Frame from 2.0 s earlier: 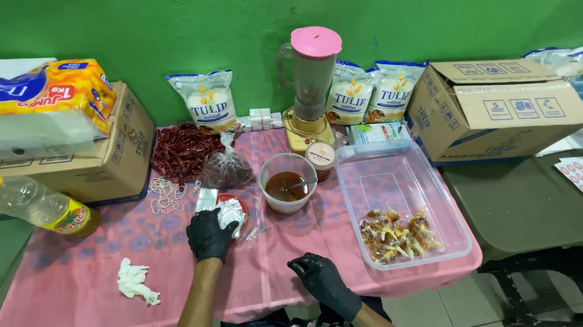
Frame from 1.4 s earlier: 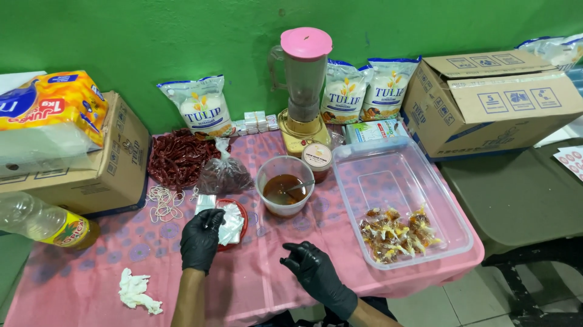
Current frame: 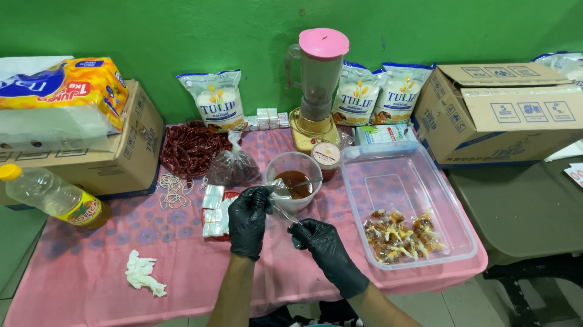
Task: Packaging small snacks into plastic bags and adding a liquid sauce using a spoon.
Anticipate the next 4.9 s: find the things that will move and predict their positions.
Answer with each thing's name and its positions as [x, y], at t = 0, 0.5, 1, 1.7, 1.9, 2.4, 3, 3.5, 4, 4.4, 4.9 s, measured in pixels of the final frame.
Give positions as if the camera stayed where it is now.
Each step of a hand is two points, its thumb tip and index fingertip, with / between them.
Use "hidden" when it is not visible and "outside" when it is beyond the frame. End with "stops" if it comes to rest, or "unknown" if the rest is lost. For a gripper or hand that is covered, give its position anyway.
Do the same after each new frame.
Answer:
small clear plastic bag: [284, 211] [283, 218] [280, 215] [285, 205] [287, 203] [292, 196] [296, 188] [303, 199] [302, 213] [300, 206] [300, 208]
left hand: [262, 192]/[271, 188] [255, 187]/[264, 197] [260, 194]/[260, 190] [252, 189]/[253, 184] [258, 189]/[255, 182] [267, 189]/[263, 179] [303, 220]/[270, 171] [280, 198]/[279, 195] [293, 201]/[296, 198] [284, 197]/[289, 196] [294, 199]/[296, 192]
right hand: [292, 227]/[296, 240] [297, 227]/[295, 237] [299, 227]/[291, 223] [310, 213]/[308, 229] [313, 211]/[309, 221] [315, 212]/[316, 225] [311, 189]/[313, 205] [327, 185]/[324, 177] [309, 191]/[305, 199] [303, 195]/[308, 200] [309, 192]/[303, 198]

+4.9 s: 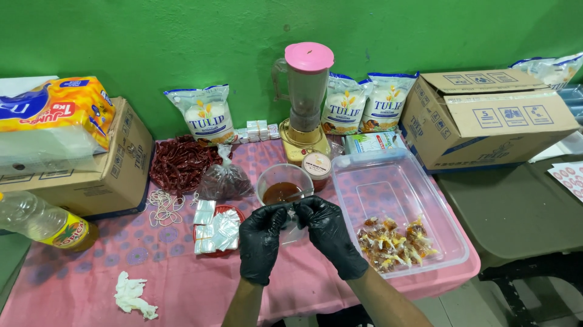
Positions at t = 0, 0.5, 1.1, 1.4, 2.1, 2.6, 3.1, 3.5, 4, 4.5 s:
small clear plastic bag: [291, 222] [288, 219] [289, 217] [293, 223] [292, 224] [294, 215] [292, 194] [290, 198] [283, 195] [280, 196]
left hand: [286, 213]/[287, 206] [277, 210]/[284, 221] [269, 212]/[278, 203] [285, 215]/[287, 208] [278, 211]/[280, 210] [283, 204]/[285, 200] [285, 177]/[285, 178] [278, 180]/[280, 180] [270, 181]/[269, 179] [268, 182]/[267, 181]
right hand: [300, 205]/[294, 211] [288, 216]/[290, 215] [298, 207]/[295, 208] [296, 210]/[289, 211] [299, 207]/[293, 194] [293, 200]/[290, 188] [287, 171]/[295, 174] [293, 167]/[290, 176] [279, 185]/[283, 166] [284, 185]/[283, 179]

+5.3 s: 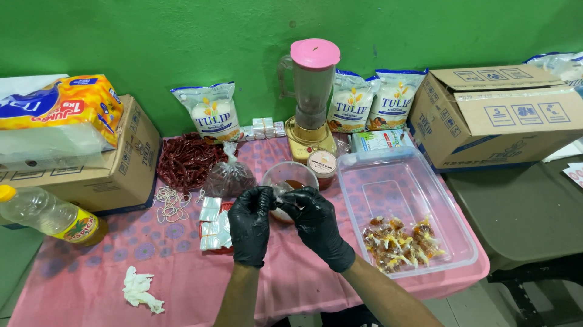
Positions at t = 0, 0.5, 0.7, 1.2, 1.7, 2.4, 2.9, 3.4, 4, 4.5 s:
small clear plastic bag: [281, 195] [278, 198] [279, 199] [272, 205] [275, 203] [281, 210] [287, 205] [283, 197] [289, 198] [290, 200]
left hand: [267, 190]/[268, 190] [261, 201]/[268, 208] [274, 204]/[273, 202] [268, 204]/[266, 202] [263, 210]/[267, 213] [272, 206]/[272, 198] [283, 195]/[279, 194] [275, 194]/[270, 199] [281, 194]/[279, 194] [286, 192]/[282, 191]
right hand: [281, 200]/[282, 197] [284, 204]/[286, 204] [286, 206]/[283, 204] [269, 213]/[271, 196] [282, 204]/[276, 207] [280, 196]/[283, 203] [285, 185]/[291, 196] [307, 179]/[307, 168] [294, 207]/[298, 201] [298, 210]/[301, 211]

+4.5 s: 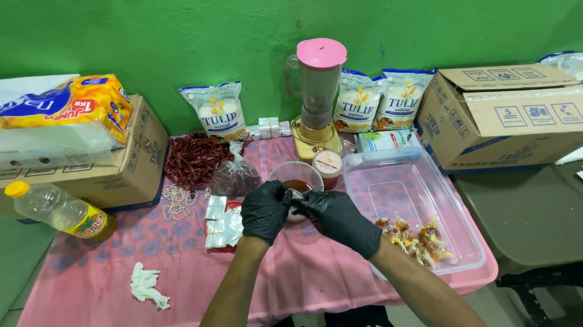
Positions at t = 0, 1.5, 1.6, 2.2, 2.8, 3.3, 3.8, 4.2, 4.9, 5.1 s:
small clear plastic bag: [294, 199] [289, 189] [290, 190] [295, 188] [294, 191] [295, 190] [286, 189] [283, 190] [281, 192] [277, 191]
metal spoon: hidden hidden hidden hidden hidden hidden [307, 191] [301, 190] [294, 192] [291, 192]
left hand: [291, 191]/[287, 190] [285, 184]/[279, 183] [284, 183]/[279, 183] [290, 184]/[286, 183] [285, 187]/[280, 187] [294, 183]/[287, 182] [278, 183]/[272, 184] [275, 183]/[269, 184] [271, 186]/[267, 188] [267, 185]/[262, 185]
right hand: [302, 209]/[305, 210] [300, 195]/[297, 193] [300, 197]/[297, 193] [306, 201]/[304, 197] [306, 185]/[309, 176] [298, 185]/[301, 179] [318, 190]/[324, 184] [302, 183]/[310, 178] [286, 189]/[288, 182] [293, 175]/[295, 175]

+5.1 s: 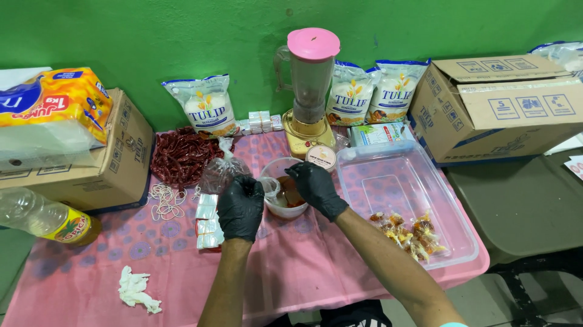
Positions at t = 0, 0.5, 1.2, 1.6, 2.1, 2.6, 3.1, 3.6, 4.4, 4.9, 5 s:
small clear plastic bag: [270, 188] [267, 186] [260, 182] [261, 182] [261, 182] [263, 181] [272, 184] [282, 188] stops
metal spoon: [284, 189] [286, 190] [300, 186] [304, 183] [305, 183] [310, 180] [320, 170] [311, 172] [307, 179] [300, 189] [301, 189]
left hand: [259, 182]/[254, 183] [255, 182]/[250, 182] [248, 178]/[242, 179] [249, 178]/[244, 178] [249, 179]/[245, 179] [252, 178]/[247, 178] [261, 179]/[257, 181] [270, 183]/[267, 183] [275, 184]/[273, 185] [269, 184]/[267, 185] [269, 184]/[268, 185]
right hand: [285, 170]/[287, 171] [290, 181]/[292, 187] [323, 174]/[319, 180] [328, 174]/[322, 179] [330, 175]/[325, 179] [336, 169]/[331, 175] [352, 160]/[345, 164] [343, 162]/[335, 163] [325, 167]/[321, 178] [315, 195]/[309, 190] [313, 196]/[308, 191]

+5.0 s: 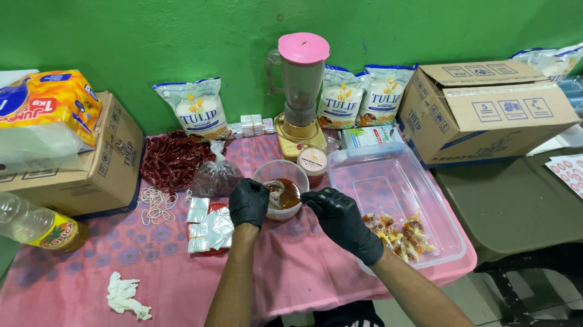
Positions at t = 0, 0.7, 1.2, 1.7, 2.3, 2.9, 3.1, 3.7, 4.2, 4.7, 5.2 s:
small clear plastic bag: [274, 193] [262, 188] [260, 190] [257, 188] [264, 190] [271, 192] [269, 191] [263, 189] [267, 188] [274, 192] [274, 194]
metal spoon: [291, 192] [287, 188] [283, 193] [296, 186] [305, 175] [289, 184] [284, 188] [305, 178] [301, 191] hidden hidden
left hand: [261, 187]/[260, 189] [249, 184]/[246, 186] [247, 185]/[245, 186] [244, 183]/[242, 184] [251, 186]/[250, 188] [259, 186]/[258, 187] [255, 185]/[254, 186] [251, 182]/[249, 184] [255, 182]/[252, 183] [262, 182]/[260, 185] [262, 183]/[260, 186]
right hand: [304, 198]/[299, 194] [298, 177]/[296, 180] [294, 184]/[292, 185] [319, 177]/[316, 181] [331, 164]/[327, 169] [307, 182]/[302, 185] [300, 195]/[294, 189] [326, 170]/[324, 173] [312, 170]/[318, 166] [275, 175]/[277, 188] [268, 189]/[273, 189]

